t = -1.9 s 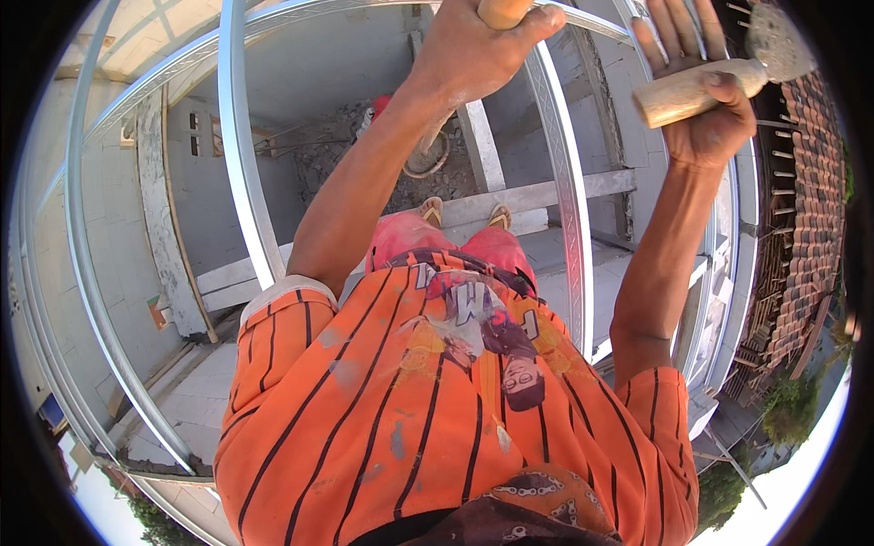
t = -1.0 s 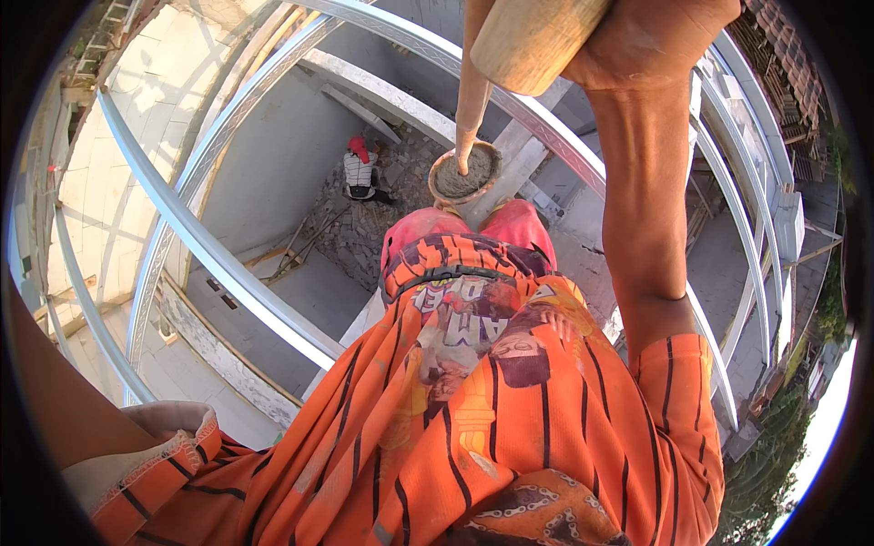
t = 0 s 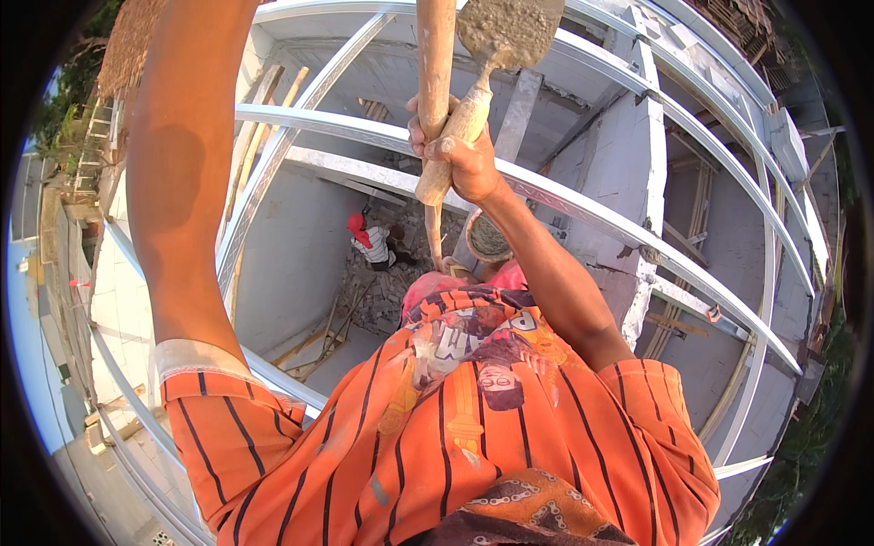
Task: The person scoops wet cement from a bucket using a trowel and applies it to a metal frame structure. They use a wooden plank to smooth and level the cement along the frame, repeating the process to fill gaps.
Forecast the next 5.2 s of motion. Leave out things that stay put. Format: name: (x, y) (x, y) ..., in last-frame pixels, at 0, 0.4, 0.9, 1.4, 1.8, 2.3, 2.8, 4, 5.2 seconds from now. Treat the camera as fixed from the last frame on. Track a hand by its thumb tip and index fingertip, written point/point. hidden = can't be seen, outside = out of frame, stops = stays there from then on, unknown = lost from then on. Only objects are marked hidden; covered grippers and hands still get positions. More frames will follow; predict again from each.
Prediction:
steel trowel with wooden handle: (489, 66) outside (503, 24) (447, 101) (430, 122) (434, 145) (514, 159) (476, 232) (635, 201)
long wooden pole: (434, 89) (422, 26) (456, 68) (427, 124) (354, 250) (337, 282) (359, 204) (545, 140) (545, 140)
orange cement bucket: (490, 235) (490, 235) (490, 235) (490, 235) (490, 235) (490, 235) (490, 235) (490, 235) (516, 242)
right hand: (435, 147)/(412, 106) outside (457, 36)/(459, 35) (412, 122)/(412, 121) (403, 141)/(397, 146) (411, 164)/(407, 162) (499, 213)/(499, 206) (484, 264)/(483, 259) (570, 231)/(570, 226)

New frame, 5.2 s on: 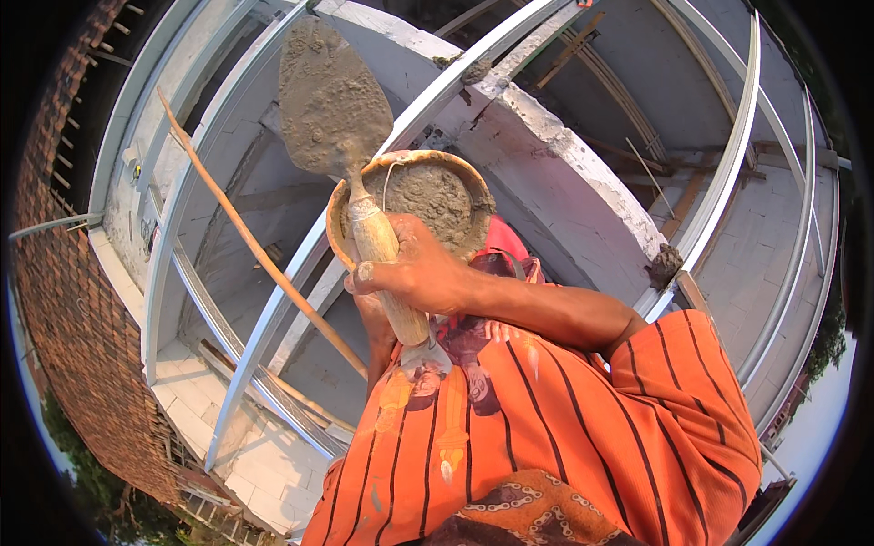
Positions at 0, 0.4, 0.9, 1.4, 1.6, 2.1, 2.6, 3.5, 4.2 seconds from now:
steel trowel with wooden handle: (350, 164) (417, 143) (512, 153) (606, 167) (566, 163) (536, 140) (584, 170) (554, 135) (505, 122)
orange cement bucket: (414, 212) (435, 215) (414, 220) (394, 212) (381, 207) (373, 215) (383, 213) stops
left hand: (376, 283)/(380, 263) (396, 276)/(392, 252) (410, 278)/(400, 258) (387, 268)/(375, 248) (376, 262)/(366, 244) (369, 274)/(362, 253) (377, 266)/(365, 249) stops
right hand: (353, 282)/(358, 261) (360, 243)/(374, 230) (492, 194)/(497, 180) (568, 193)/(571, 187) (515, 165)/(528, 164) (500, 148)/(502, 148) (529, 144)/(532, 146) (506, 133)/(509, 138) (480, 141)/(485, 145)

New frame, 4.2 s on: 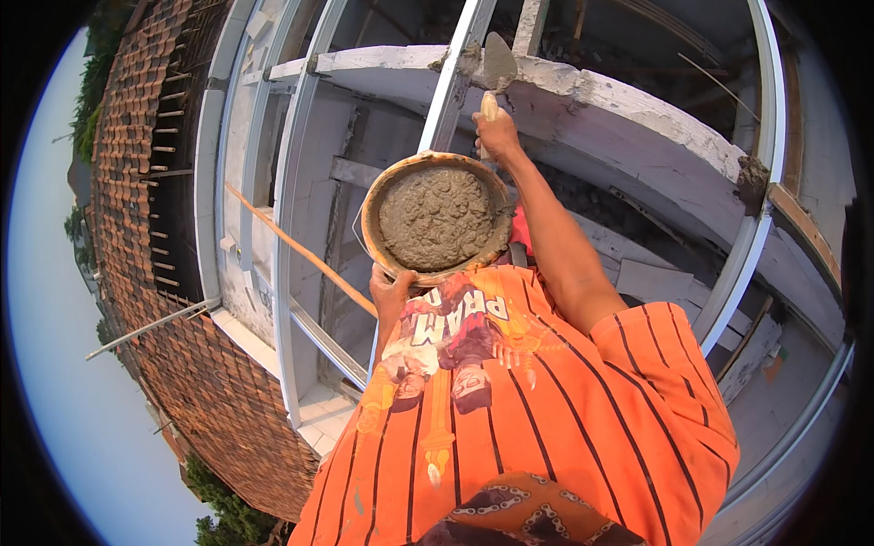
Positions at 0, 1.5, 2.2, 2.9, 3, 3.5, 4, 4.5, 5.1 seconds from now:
steel trowel with wooden handle: (496, 82) (520, 77) (531, 80) (541, 89) (523, 86) (517, 76) (588, 65) (500, 92) (509, 197)
orange cement bucket: (436, 218) (436, 222) (436, 223) (433, 222) (432, 220) (435, 224) (438, 220) (442, 222) (461, 216)
left hand: (410, 274)/(401, 261) (416, 275)/(404, 261) (413, 277)/(402, 262) (411, 277)/(401, 264) (412, 277)/(401, 264) (410, 278)/(399, 263) (411, 272)/(402, 258) (428, 273)/(417, 258) (442, 272)/(432, 257)
right hand: (481, 113)/(492, 114) (522, 115)/(531, 118) (505, 108)/(510, 116) (516, 106)/(523, 110) (506, 112)/(512, 115) (489, 104)/(495, 107) (507, 78)/(515, 82) (532, 137)/(530, 123) (527, 215)/(539, 206)

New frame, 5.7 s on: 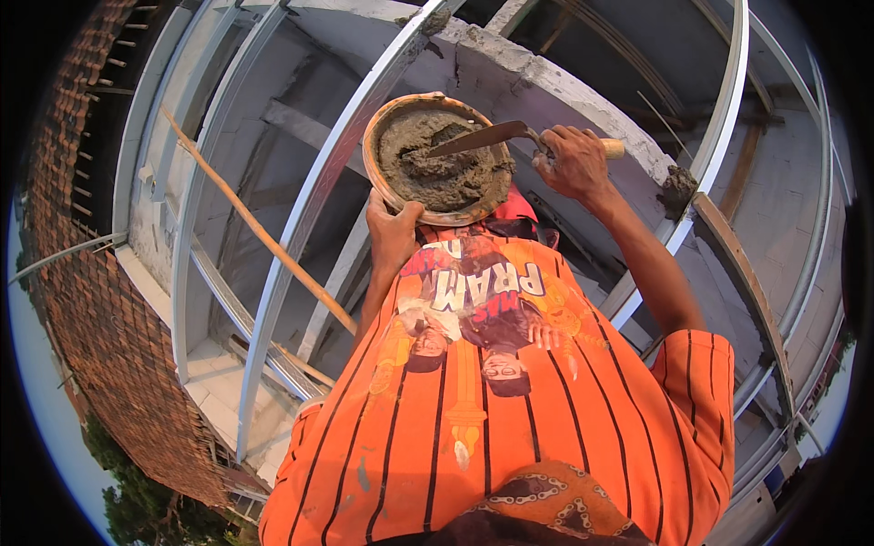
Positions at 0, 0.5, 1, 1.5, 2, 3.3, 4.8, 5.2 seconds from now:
steel trowel with wooden handle: (508, 132) (499, 177) (561, 146) (513, 183) (670, 179) (725, 224) (575, 199) (511, 187)
orange cement bucket: (437, 160) (462, 159) (464, 164) (468, 163) (464, 158) (470, 162) (456, 159) (470, 161)
left hand: (415, 202)/(406, 186) (427, 198)/(419, 183) (435, 200)/(430, 176) (437, 198)/(431, 176) (428, 187)/(423, 170) (432, 189)/(431, 169) (408, 186)/(409, 164) (441, 188)/(437, 164)
right hand: (537, 160)/(544, 147) (509, 192)/(518, 187) (565, 178)/(576, 175) (533, 195)/(534, 193) (687, 204)/(687, 200) (740, 258)/(743, 229) (567, 215)/(567, 218) (531, 191)/(543, 198)

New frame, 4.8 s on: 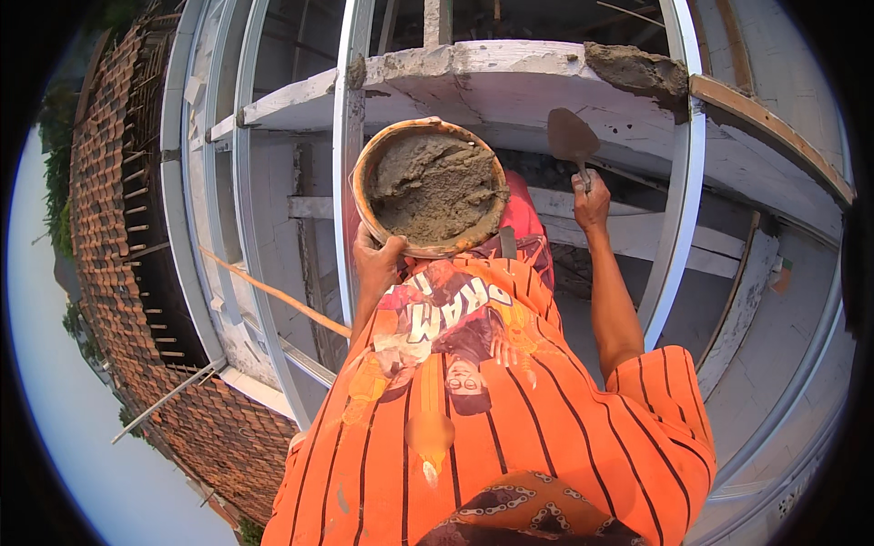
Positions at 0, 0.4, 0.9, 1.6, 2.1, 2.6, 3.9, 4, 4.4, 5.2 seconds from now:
steel trowel with wooden handle: (578, 153) (500, 181) (508, 146) (606, 50) (653, 65) (558, 114) (501, 26) (506, 39) (517, 28) (608, 111)
orange cement bucket: (429, 188) (438, 185) (431, 186) (426, 189) (426, 185) (422, 184) (419, 196) (421, 195) (420, 196) (416, 203)
left hand: (398, 236)/(391, 216) (426, 223)/(414, 203) (422, 227)/(411, 213) (414, 233)/(407, 225) (413, 228)/(404, 215) (413, 225)/(403, 213) (413, 237)/(404, 230) (415, 238)/(406, 230) (413, 239)/(404, 233) (403, 252)/(392, 239)
right hand: (578, 174)/(581, 175) (519, 175)/(537, 173) (540, 146)/(549, 144) (628, 65)/(628, 51) (686, 80)/(669, 57) (598, 131)/(597, 112) (531, 44)/(539, 37) (537, 52)/(539, 43) (568, 33)/(548, 16) (602, 136)/(608, 134)

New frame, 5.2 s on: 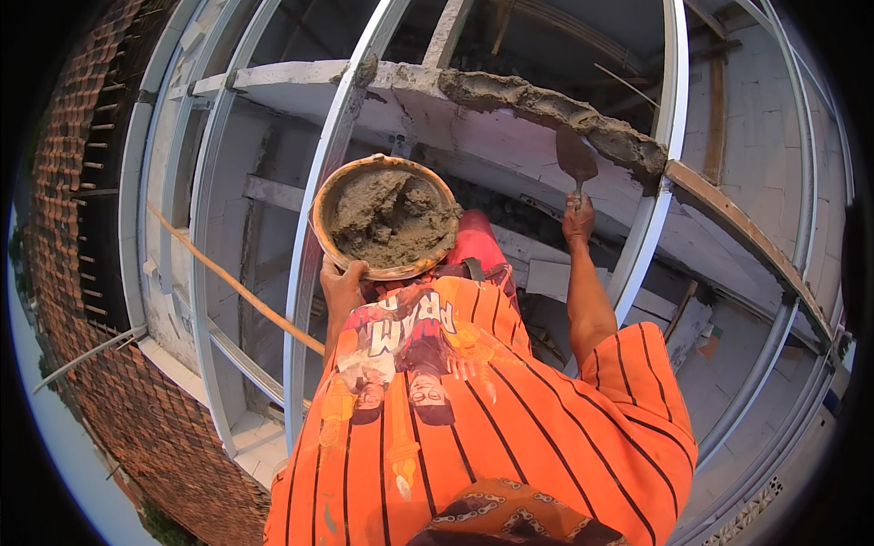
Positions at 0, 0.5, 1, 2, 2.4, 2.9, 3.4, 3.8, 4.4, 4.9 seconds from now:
steel trowel with wooden handle: (578, 172) (473, 153) (437, 191) (446, 54) (445, 56) (505, 69) (445, 180) (444, 191) (491, 72) (550, 83)
left hand: (363, 261)/(354, 246) (386, 251)/(376, 235) (382, 252)/(370, 235) (384, 258)/(370, 241) (380, 268)/(367, 254) (379, 268)/(370, 254) (395, 261)/(382, 243) stops
right hand: (566, 193)/(571, 192) (486, 170)/(501, 163) (458, 196)/(462, 190) (467, 79)/(475, 71) (463, 69)/(463, 57) (535, 83)/(524, 67) (465, 185)/(482, 176) (468, 185)/(483, 197) (504, 95)/(508, 81) (571, 105)/(565, 87)

